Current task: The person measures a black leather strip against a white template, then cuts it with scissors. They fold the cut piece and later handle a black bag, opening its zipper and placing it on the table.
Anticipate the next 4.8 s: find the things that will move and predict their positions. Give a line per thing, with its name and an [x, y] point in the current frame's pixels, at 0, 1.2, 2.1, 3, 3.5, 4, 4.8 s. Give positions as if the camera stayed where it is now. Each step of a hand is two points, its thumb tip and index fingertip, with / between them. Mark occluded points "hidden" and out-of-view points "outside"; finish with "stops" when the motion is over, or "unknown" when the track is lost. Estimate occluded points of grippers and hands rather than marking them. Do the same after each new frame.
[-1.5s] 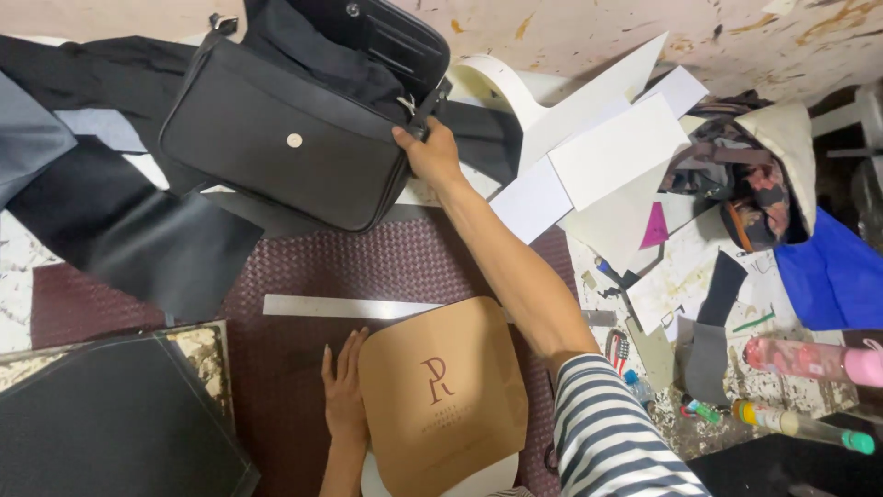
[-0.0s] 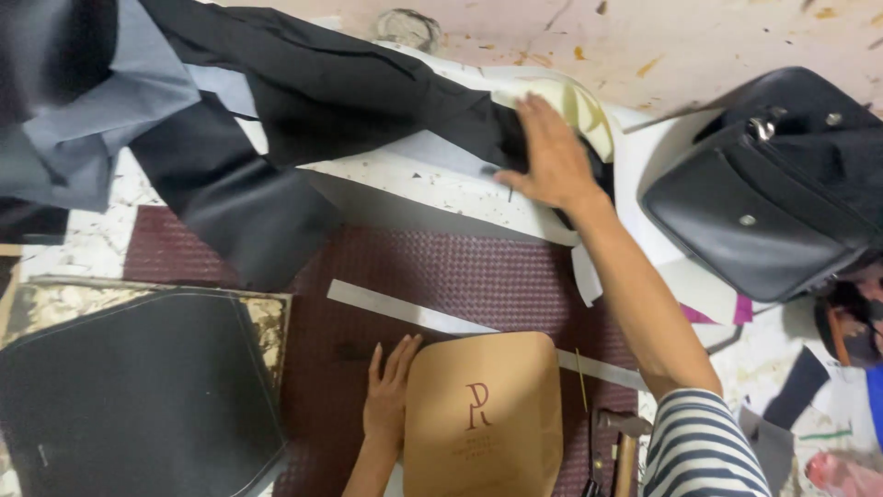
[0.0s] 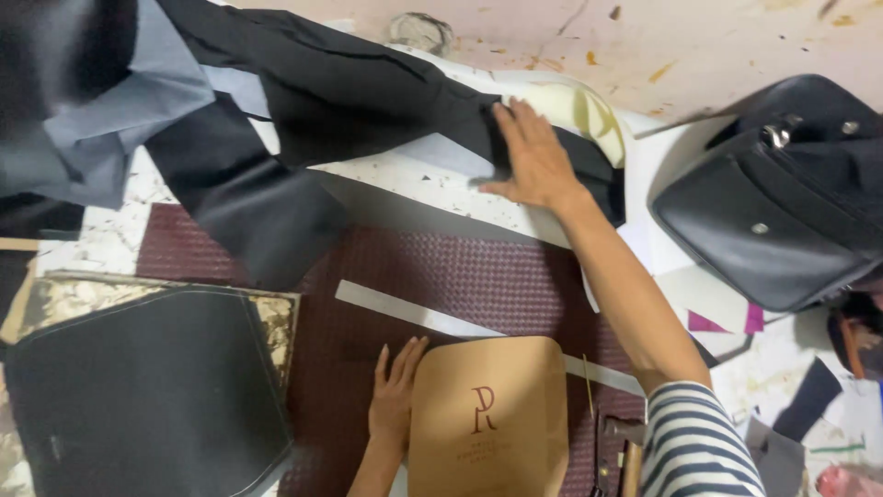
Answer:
long black fabric: [373, 99] [304, 94] [289, 93] stops
large black leather sheet with grey backing: [90, 90] [90, 90] [90, 90] hidden hidden [285, 44] [325, 98]
rounded black leather panel: [149, 398] [149, 398] [149, 398] [149, 398] [149, 398] [149, 398] [145, 437]
left hand: [421, 384]/[438, 349] [431, 382]/[438, 356] [397, 397]/[424, 374] unknown
right hand: [486, 186]/[505, 107] [461, 178]/[440, 134] [445, 390]/[460, 349] [436, 396]/[457, 357] [437, 397]/[456, 358] [436, 396]/[455, 358] [275, 452]/[301, 437]

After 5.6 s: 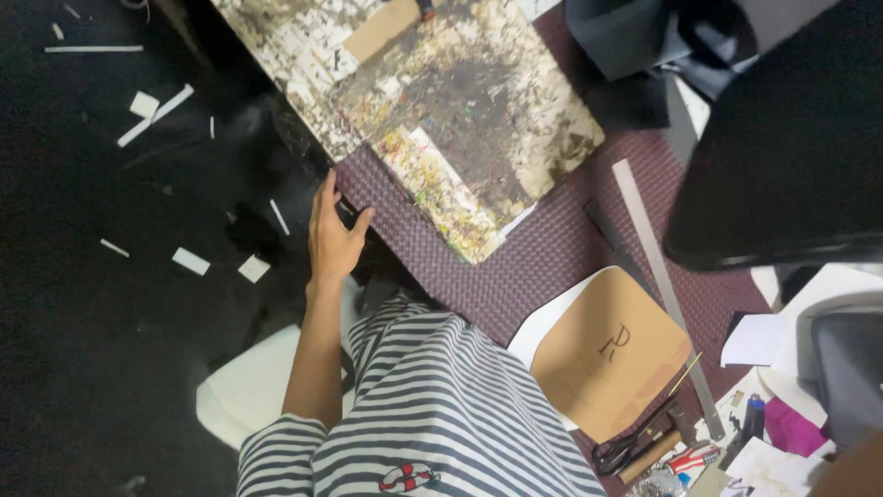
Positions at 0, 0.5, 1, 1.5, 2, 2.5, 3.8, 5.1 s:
rounded black leather panel: [654, 152] [496, 154] stops
tan cardboard template with logo: [610, 353] [610, 353] [610, 353] [610, 353] [610, 353] [610, 353] [610, 353] [522, 303]
white template sheet: [535, 334] [535, 334] [535, 334] [535, 334] [535, 334] [535, 334] [535, 334] [509, 419]
chair with white padded armrest: [255, 387] [328, 310] [299, 339] [293, 353] [292, 366] [293, 366] [276, 365] [331, 310]
left hand: [365, 212]/[329, 175] [321, 320]/[306, 312] [285, 360]/[274, 348] [270, 374]/[263, 358] [263, 384]/[258, 370] [262, 384]/[256, 372] [244, 392]/[240, 377] [461, 343]/[460, 315]

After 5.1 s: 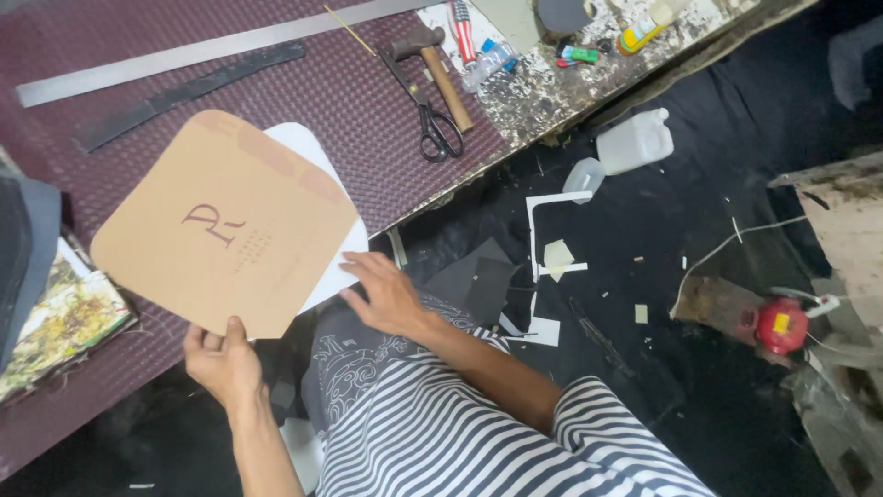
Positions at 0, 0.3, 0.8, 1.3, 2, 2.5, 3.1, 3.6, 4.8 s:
tan cardboard template with logo: [225, 225] [254, 225] [264, 226] [269, 208] [252, 196] stops
white template sheet: [331, 269] [345, 285] [349, 279] [357, 253] [313, 236] stops
long black leather strip: [193, 94] [193, 94] [193, 94] [193, 94] [193, 94] [211, 75] [187, 106] [152, 173] [122, 183]
black-handled scissors: [425, 113] [425, 113] [425, 113] [425, 113] [425, 113] [413, 109] [373, 163] [252, 249] [238, 249]
left hand: [235, 317]/[204, 314] [264, 320]/[245, 319] [281, 317]/[251, 311] [292, 289]/[253, 289] [173, 226]/[164, 262] [125, 137]/[110, 111] [154, 155]/[160, 148] [126, 190]/[134, 167] [135, 202]/[138, 173]
right hand: [344, 290]/[344, 265] [369, 244]/[386, 236] [367, 237]/[372, 225] [375, 197]/[387, 205] [398, 138]/[408, 145] [419, 156]/[426, 134] [358, 210]/[357, 208] [260, 288]/[274, 299] [238, 295]/[263, 304]

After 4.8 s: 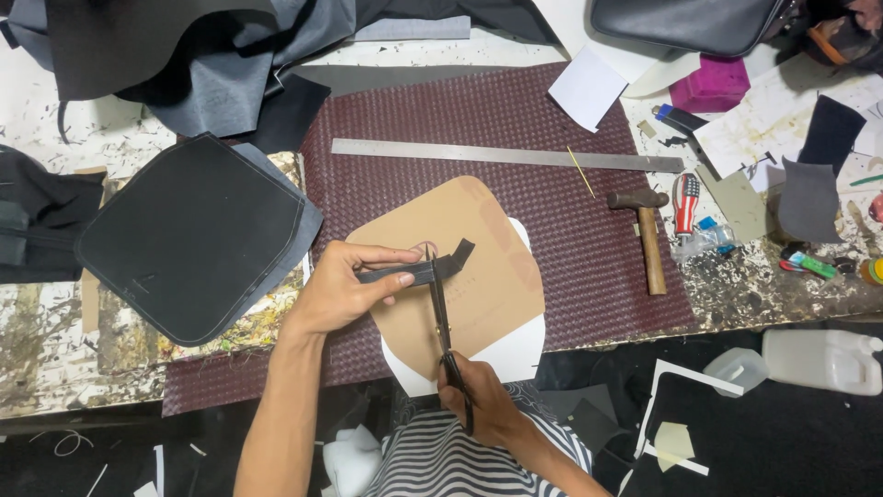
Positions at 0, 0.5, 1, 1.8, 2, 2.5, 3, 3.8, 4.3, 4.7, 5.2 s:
long black leather strip: [421, 269] [420, 271] [420, 270] [421, 270] [421, 269] [442, 269] stops
short black leather piece: hidden hidden hidden hidden hidden [389, 266] [366, 247] [391, 249] [409, 248] [411, 252] [411, 243]
black-handled scissors: [444, 335] [442, 335] [442, 334] [443, 335] [442, 333] [459, 316] [507, 306] [467, 314] [559, 249] [554, 261] [554, 261]
left hand: [413, 281]/[422, 257] [411, 281]/[420, 256] [411, 280]/[419, 257] [413, 279]/[419, 255] [411, 278]/[419, 255] [402, 272]/[407, 252] [367, 238]/[359, 222] [401, 252]/[376, 239] [416, 253]/[409, 241] [417, 257]/[410, 245] [414, 253]/[423, 262]
right hand: [444, 388]/[443, 394] [445, 388]/[443, 395] [444, 386]/[440, 394] [436, 378]/[442, 393] [435, 374]/[440, 393] [449, 354]/[453, 374] [496, 331]/[493, 367] [458, 349]/[463, 374] [544, 279]/[571, 283] [728, 249]/[752, 226] [748, 265]/[772, 263]

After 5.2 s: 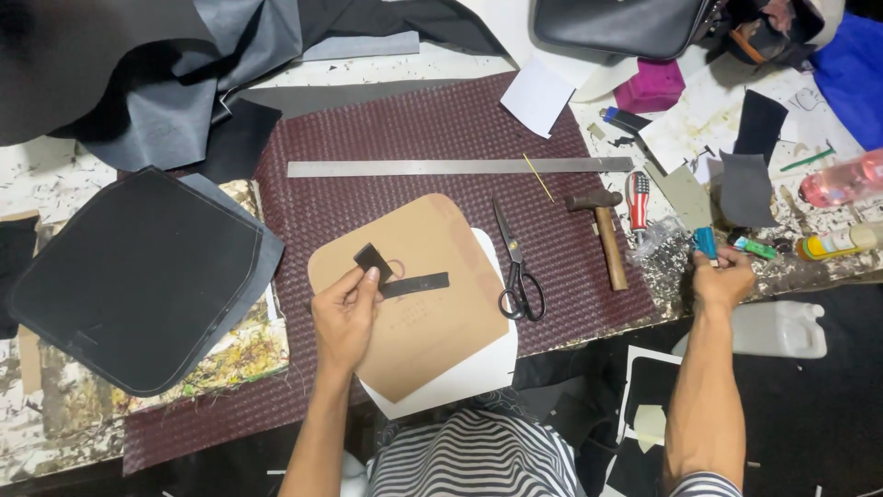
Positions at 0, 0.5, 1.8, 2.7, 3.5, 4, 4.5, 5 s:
short black leather piece: [373, 264] [386, 277] [403, 298] [395, 301] [396, 306] [366, 279] [369, 273] [371, 273]
blue lighter: [705, 243] [682, 248] [457, 294] [449, 307] [447, 302] [462, 297] [439, 298] [432, 300]
left hand: [376, 274]/[387, 281] [386, 277]/[385, 250] [416, 300]/[411, 281] [405, 300]/[401, 283] [405, 308]/[403, 290] [361, 273]/[341, 250] [362, 268]/[351, 256] [363, 269]/[349, 254]
right hand: [697, 252]/[718, 249] [687, 246]/[700, 236] [453, 270]/[441, 304] [446, 288]/[433, 319] [445, 282]/[431, 312] [458, 273]/[443, 308] [433, 272]/[420, 310] [422, 272]/[409, 308]

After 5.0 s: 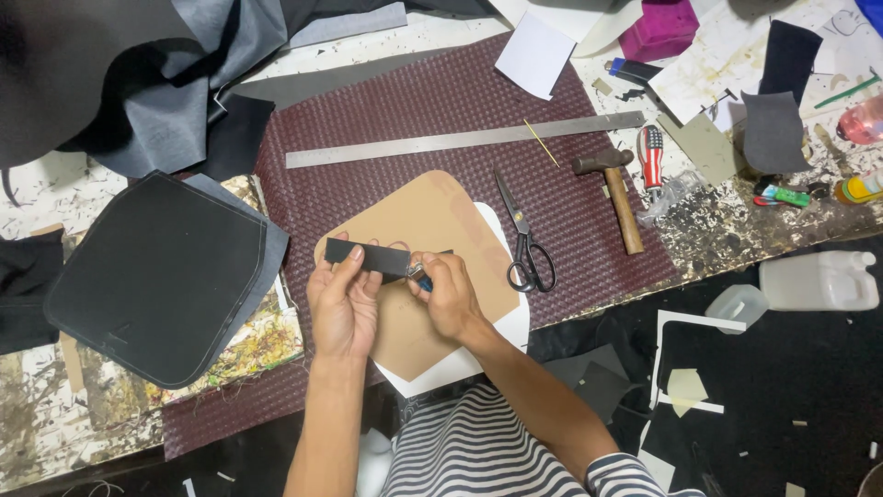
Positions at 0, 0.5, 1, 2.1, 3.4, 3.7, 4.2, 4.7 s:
short black leather piece: [368, 257] [382, 276] [388, 285] [375, 290] [431, 283] [434, 281] [432, 262] [427, 268]
blue lighter: [422, 279] [442, 267] [428, 273] [685, 206] [684, 223] stops
left hand: [359, 253]/[345, 239] [377, 278]/[372, 261] [386, 285]/[382, 271] [399, 296]/[392, 281] [389, 292]/[369, 267] [411, 290]/[406, 277] [418, 286]/[407, 275] [433, 295]/[414, 276]
right hand: [417, 252]/[408, 288] [441, 243]/[431, 280] [428, 254]/[418, 288] [662, 202]/[696, 191] [472, 272]/[473, 265] [467, 272]/[465, 259] [439, 290]/[450, 257] [467, 259]/[459, 247]

